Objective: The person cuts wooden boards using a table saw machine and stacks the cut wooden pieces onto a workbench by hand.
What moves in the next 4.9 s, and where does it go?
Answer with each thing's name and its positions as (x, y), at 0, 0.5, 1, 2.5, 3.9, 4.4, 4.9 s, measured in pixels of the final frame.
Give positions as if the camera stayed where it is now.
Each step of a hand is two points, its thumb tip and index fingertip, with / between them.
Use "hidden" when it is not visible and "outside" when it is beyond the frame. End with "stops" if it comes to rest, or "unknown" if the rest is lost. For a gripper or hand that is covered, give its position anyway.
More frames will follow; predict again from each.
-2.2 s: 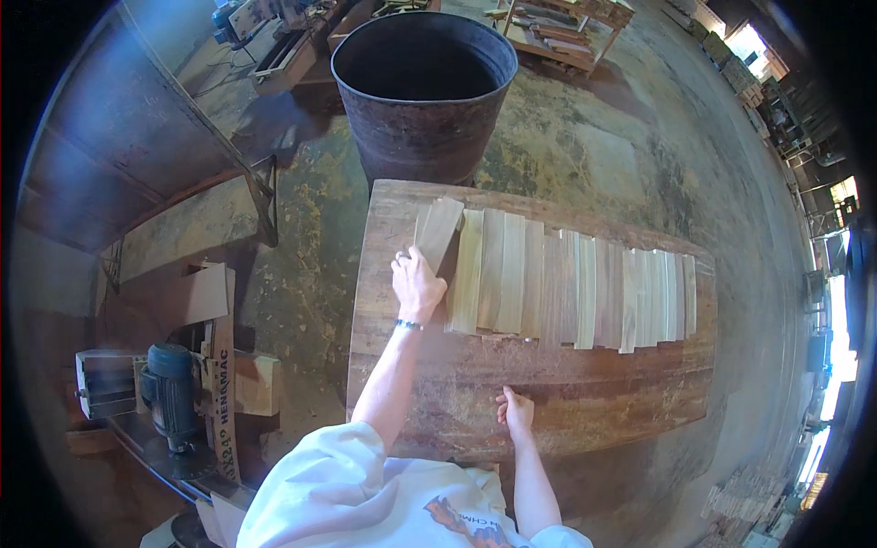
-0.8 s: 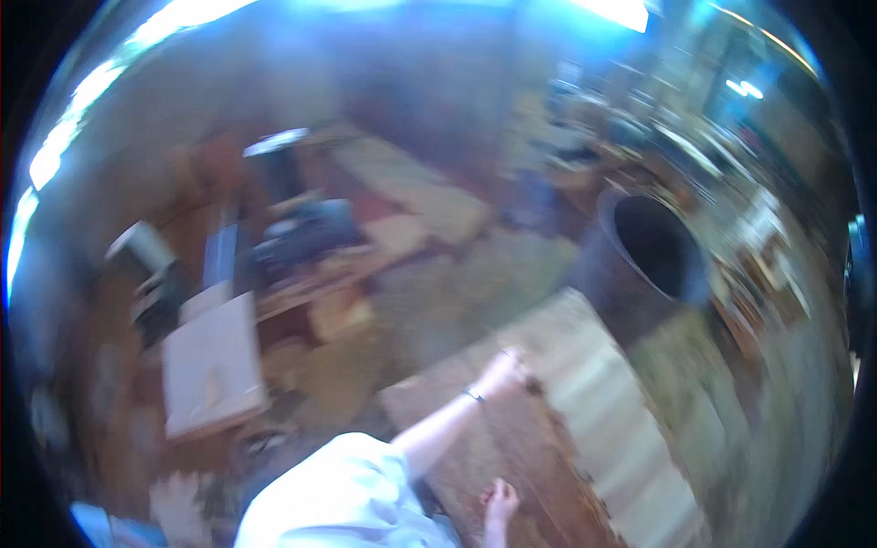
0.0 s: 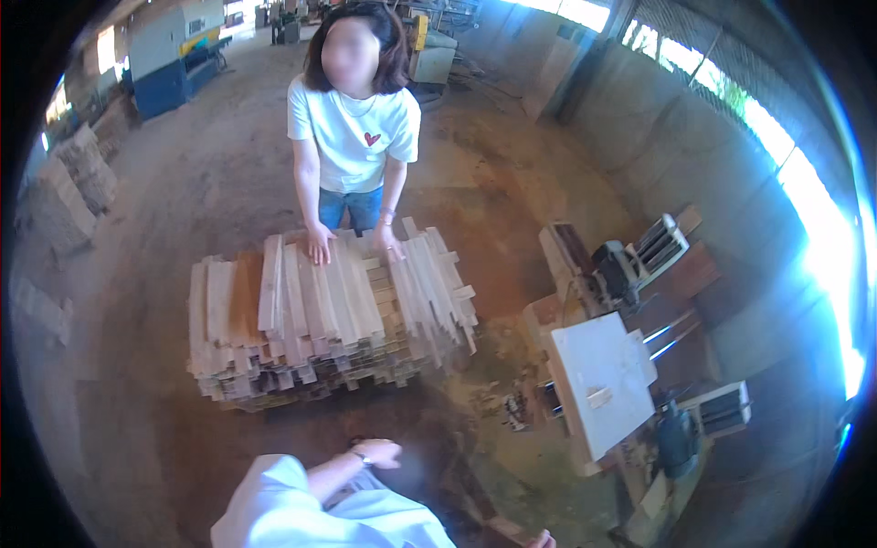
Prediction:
bundle of wooden slats: (419, 290) (419, 290) (419, 290) (410, 292) (593, 340) (574, 341) (583, 338)
left hand: (400, 467)/(395, 458) (350, 382)/(344, 376) (384, 414)/(371, 403) (407, 325)/(375, 302) (550, 318)/(578, 309) (535, 299)/(529, 301) (541, 309)/(534, 313)
right hand: (539, 532)/(535, 535) (502, 398)/(504, 396) (544, 337)/(548, 339) (546, 345)/(552, 347) (565, 333)/(581, 338) (565, 331)/(581, 335) (567, 346)/(588, 346)

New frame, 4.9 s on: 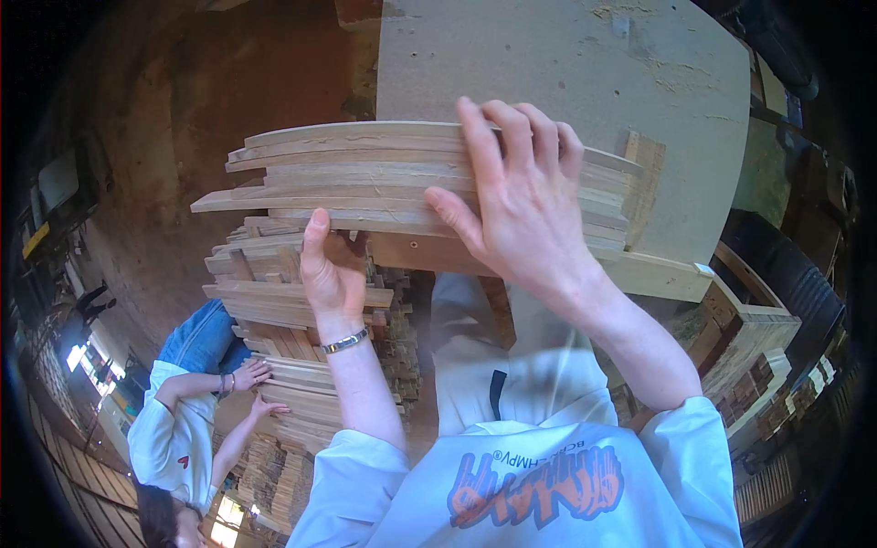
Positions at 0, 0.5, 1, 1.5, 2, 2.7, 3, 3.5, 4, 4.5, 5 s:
bundle of wooden slats: (428, 181) (412, 189) (427, 190) (435, 189) (433, 186) (416, 189) (397, 192) (423, 180) (426, 108) outside hidden
sliding saw table: (569, 110) (569, 110) (569, 110) (569, 110) (569, 110) (569, 110) (569, 110) (592, 90) (603, 39) hidden hidden
left hand: (311, 215)/(322, 190) (248, 232)/(222, 230) (236, 198)/(227, 190) (300, 197)/(280, 187) (270, 183)/(241, 176) (282, 157)/(255, 152) (279, 176)/(250, 150) (321, 199)/(325, 117) (324, 144)/(332, 62) outside unknown
right hand: (433, 203)/(468, 114) (468, 276)/(474, 149) (481, 272)/(490, 155) (493, 278)/(503, 169) (498, 276)/(510, 170) (520, 290)/(531, 168) (518, 272)/(534, 149) (511, 260)/(541, 130) (521, 205)/(539, 63) outside unknown

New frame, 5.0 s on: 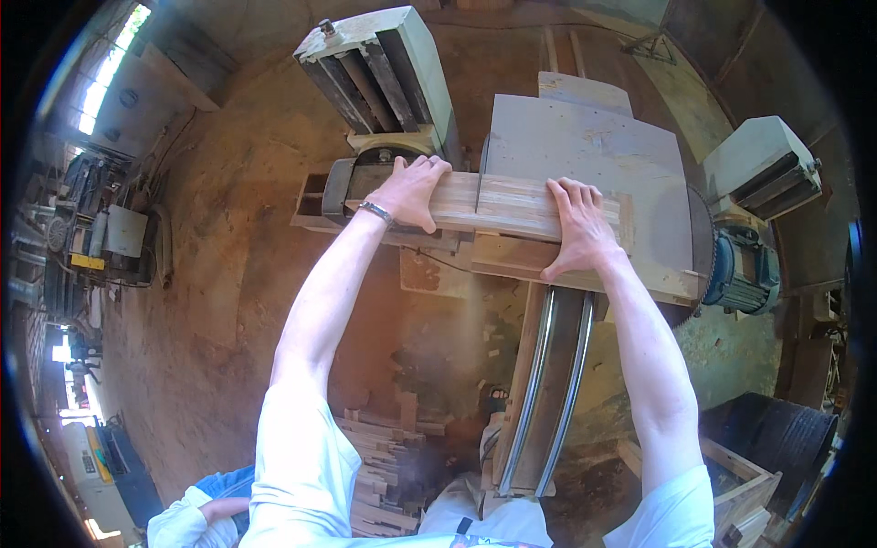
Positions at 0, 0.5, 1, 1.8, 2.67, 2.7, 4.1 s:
bundle of wooden slats: (518, 207) (535, 202) (530, 381) outside outside outside hidden
bunch of wooden offcuts: hidden (391, 350) (409, 498) outside hidden hidden hidden
sliding saw table: (586, 189) (576, 180) (576, 346) (543, 448) stops
left hand: (426, 226)/(446, 171) (414, 371)/(383, 313) (400, 520)/(386, 489) outside outside outside outside/(684, 544)
right hand: (550, 271)/(555, 179) (549, 261)/(558, 169) (539, 409)/(540, 363) outside outside outside (731, 535)/(732, 538)

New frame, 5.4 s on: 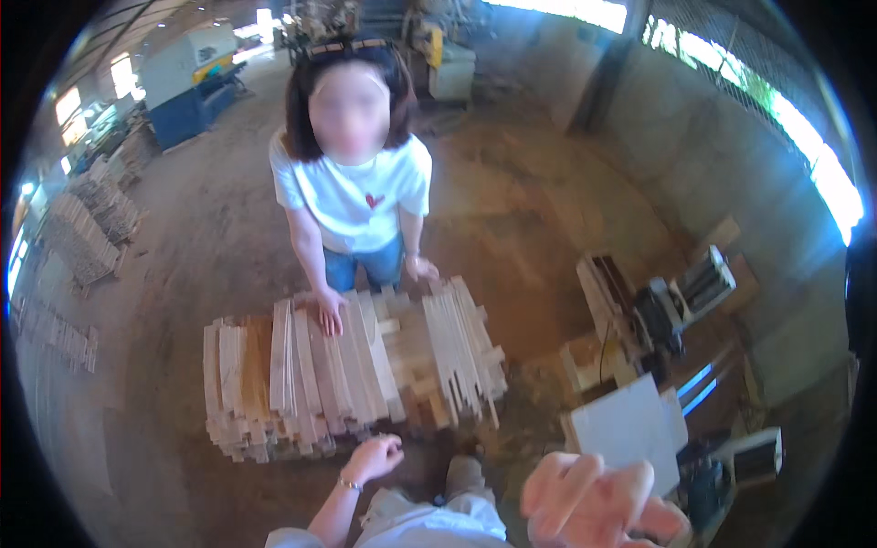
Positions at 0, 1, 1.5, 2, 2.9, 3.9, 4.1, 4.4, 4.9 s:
left hand: (397, 458)/(394, 450) (471, 391)/(437, 371) (477, 369)/(434, 352) stops
right hand: (618, 531)/(581, 518) (564, 423)/(569, 426) (575, 426)/(578, 429) (575, 426)/(579, 429) (570, 415)/(573, 422) (574, 423)/(578, 427) stops

